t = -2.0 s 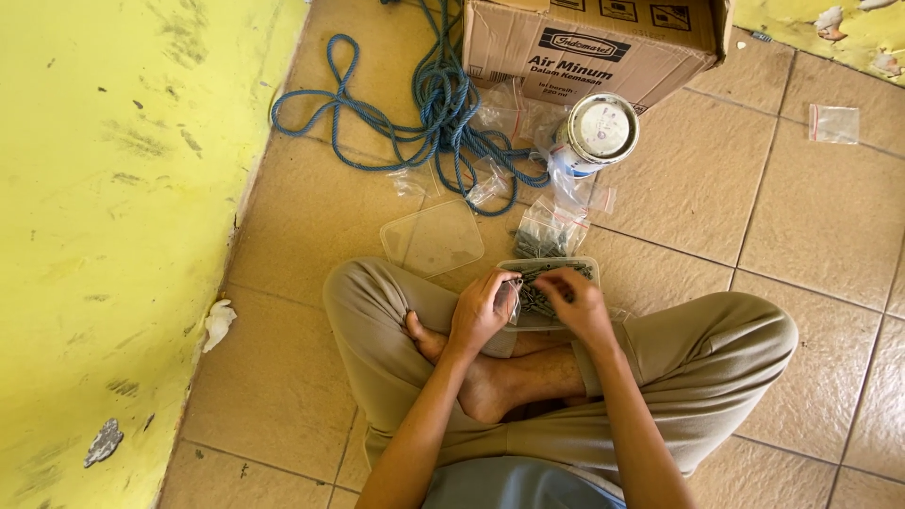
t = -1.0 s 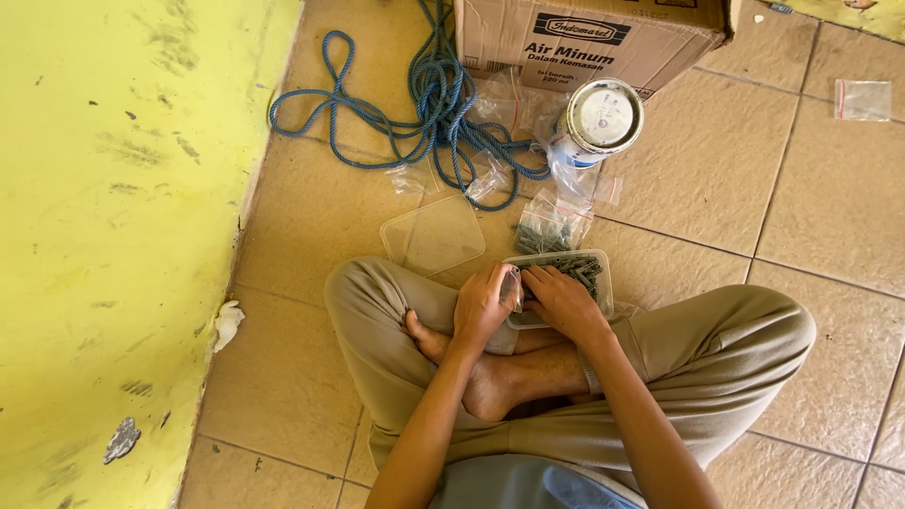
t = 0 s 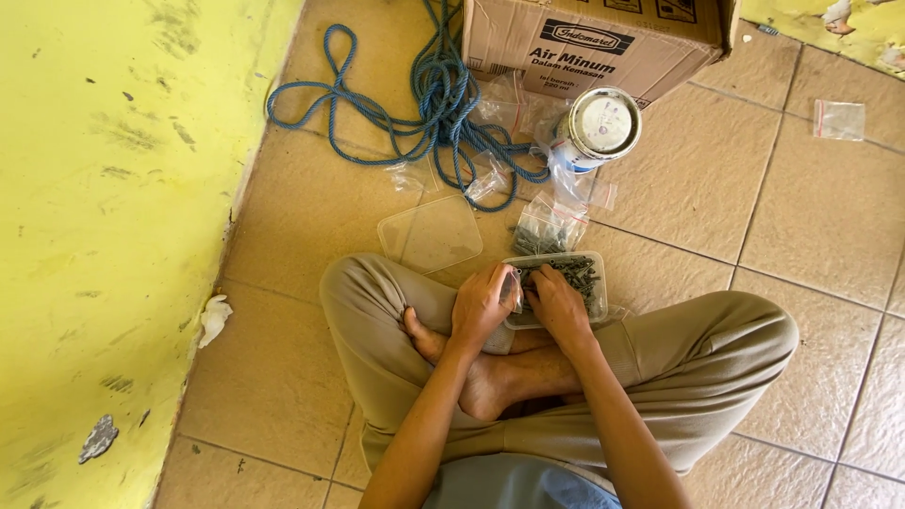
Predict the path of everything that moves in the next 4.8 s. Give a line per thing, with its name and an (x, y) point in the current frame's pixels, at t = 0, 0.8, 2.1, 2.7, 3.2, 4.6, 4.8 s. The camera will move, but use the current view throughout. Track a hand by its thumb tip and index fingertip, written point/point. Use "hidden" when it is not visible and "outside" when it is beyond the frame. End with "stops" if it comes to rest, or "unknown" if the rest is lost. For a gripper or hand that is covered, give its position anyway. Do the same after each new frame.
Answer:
left hand: (517, 280)/(513, 269) (521, 282)/(526, 278) (523, 281)/(533, 279) stops
right hand: (529, 294)/(536, 285) (547, 286)/(550, 278) (539, 288)/(541, 280) stops

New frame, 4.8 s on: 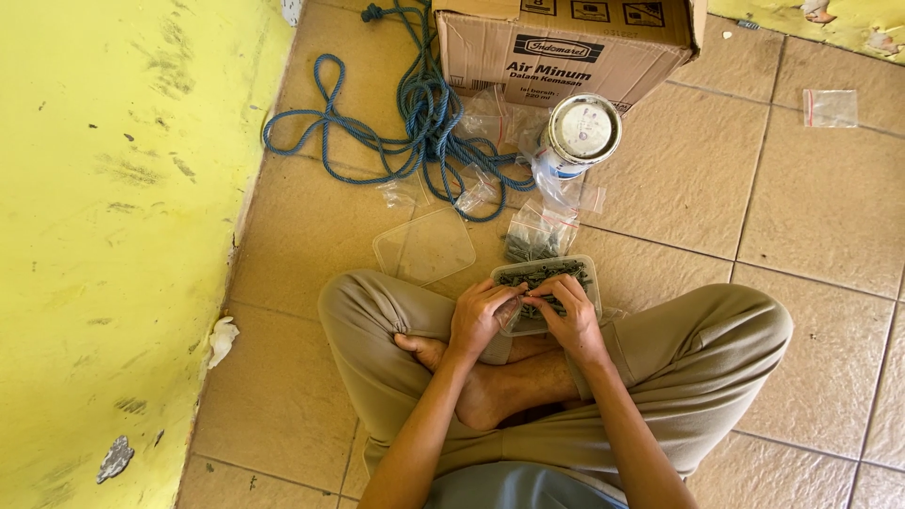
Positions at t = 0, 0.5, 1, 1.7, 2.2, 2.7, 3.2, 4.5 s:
small clear zip bag: (506, 312) (508, 314) (515, 356) (531, 380) (529, 379) (526, 379) (526, 370) (527, 383)
small metal screw: (526, 296) (531, 301) (541, 336) (568, 357) (568, 355) (578, 341) (602, 353) (574, 395)
left hand: (517, 295)/(525, 292) (519, 301)/(520, 300) (536, 335)/(528, 335) (551, 360)/(554, 342) (552, 371)/(563, 357) (557, 376)/(559, 359) (575, 378)/(567, 372) (561, 395)/(552, 373)
right hand: (528, 298)/(532, 296) (534, 301)/(528, 300) (535, 337)/(541, 338) (552, 366)/(575, 357) (578, 349)/(569, 351) (576, 347)/(576, 325) (601, 365)/(603, 346) (579, 404)/(586, 394)

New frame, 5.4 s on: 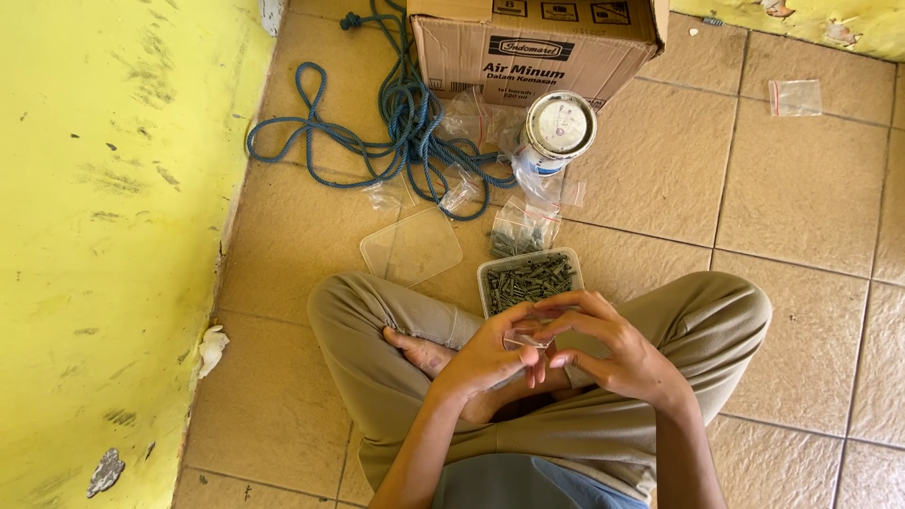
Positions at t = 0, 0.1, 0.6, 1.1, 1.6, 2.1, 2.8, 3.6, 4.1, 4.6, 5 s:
small clear zip bag: (525, 344) (522, 339) (510, 285) (520, 273) (515, 269) (514, 272) (502, 275) (512, 268) (513, 267) (512, 270) (510, 278)
left hand: (535, 356)/(553, 318) (550, 334)/(539, 293) (506, 308)/(503, 291) (513, 297)/(507, 265) (505, 286)/(504, 264) (507, 291)/(504, 268) (503, 290)/(496, 261) (487, 267)/(492, 260) (503, 281)/(497, 255) (497, 281)/(486, 241) (518, 299)/(490, 243)
right hand: (549, 360)/(541, 342) (544, 345)/(544, 338) (535, 286)/(538, 281) (537, 285)/(534, 271) (531, 281)/(526, 262) (529, 284)/(522, 268) (524, 291)/(519, 273) (537, 270)/(532, 264) (532, 276)/(526, 267) (539, 269)/(526, 273) (544, 280)/(526, 280)

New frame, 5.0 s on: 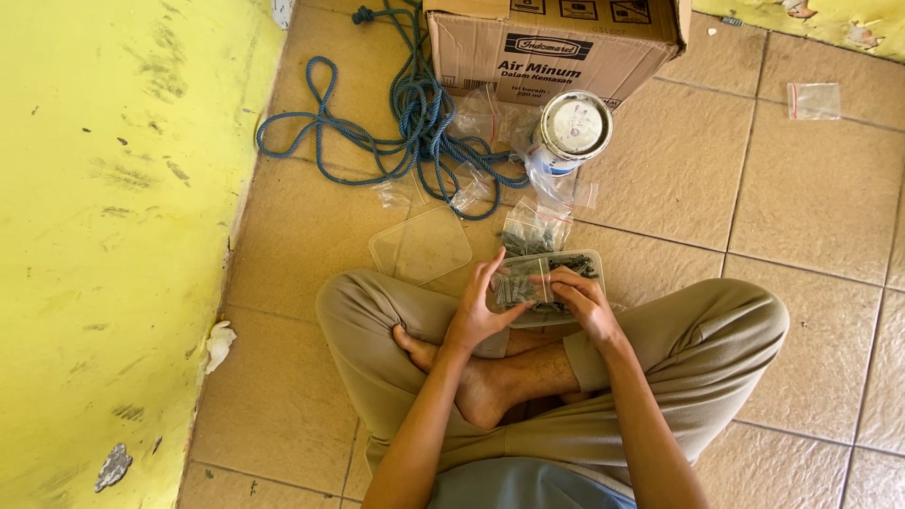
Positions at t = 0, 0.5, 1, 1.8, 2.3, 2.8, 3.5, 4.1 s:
small clear zip bag: (522, 283) (528, 276) (523, 284) (521, 275) (517, 279) (505, 294) (507, 308) (503, 297)
left hand: (529, 304)/(503, 248) (509, 281)/(491, 241) (527, 305)/(517, 293) (520, 293)/(511, 267) (538, 312)/(502, 242) (523, 293)/(517, 287) (528, 300)/(521, 293) (519, 293)/(523, 272)
right hand: (556, 285)/(538, 285) (557, 284)/(536, 281) (551, 288)/(536, 277) (548, 286)/(531, 273) (539, 289)/(521, 277) (524, 301)/(504, 301) (536, 294)/(536, 288) (531, 294)/(528, 283)

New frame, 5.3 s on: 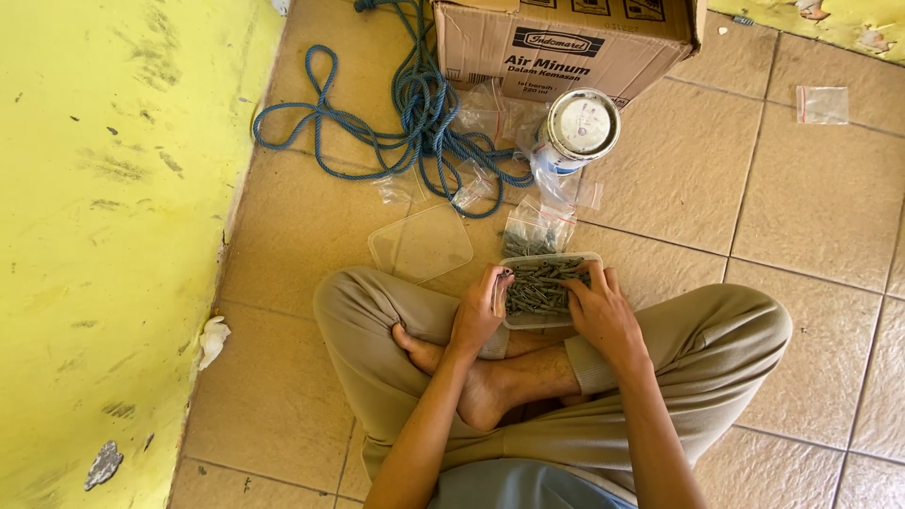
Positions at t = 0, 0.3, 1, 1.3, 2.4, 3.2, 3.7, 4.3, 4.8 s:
small metal screw: hidden hidden hidden hidden hidden (538, 268) (529, 281) (530, 280) (526, 286)
left hand: (507, 279)/(508, 275) (511, 280)/(507, 275) (509, 280)/(506, 274) (509, 280)/(505, 273) (510, 278)/(507, 273) (510, 281)/(519, 279) (519, 283)/(521, 279) (521, 285)/(523, 281) (518, 283)/(528, 282)
right hand: (569, 297)/(566, 288) (519, 311)/(511, 279) (537, 298)/(538, 294) (518, 309)/(516, 291) (529, 311)/(535, 307) (544, 276)/(543, 265) (537, 288)/(535, 278) (535, 289)/(535, 276) (526, 293)/(528, 285)

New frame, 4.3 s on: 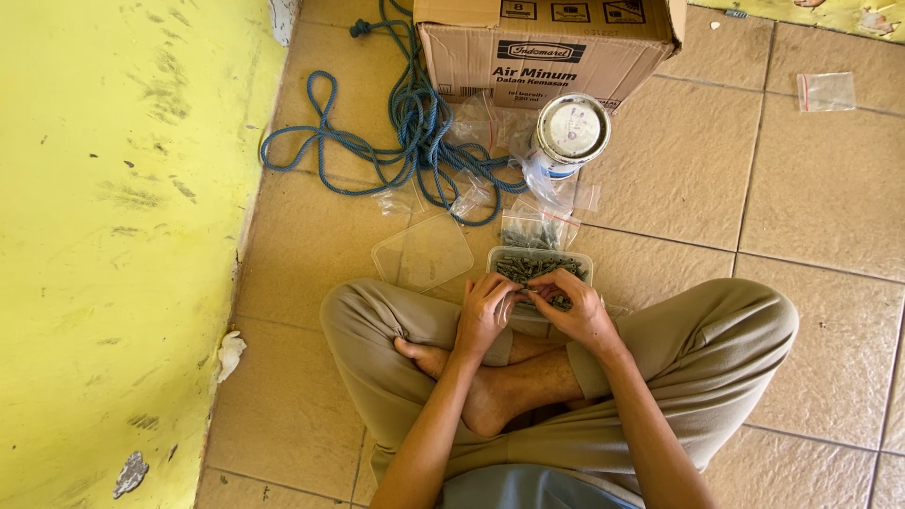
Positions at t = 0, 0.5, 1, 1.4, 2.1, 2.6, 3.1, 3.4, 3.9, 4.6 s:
right hand: (533, 297)/(532, 285) (524, 301)/(526, 294) (524, 301)/(526, 296) (519, 303)/(519, 295) (525, 304)/(523, 301) (528, 299)/(522, 300) (525, 303)/(522, 288) (529, 299)/(530, 300) stops

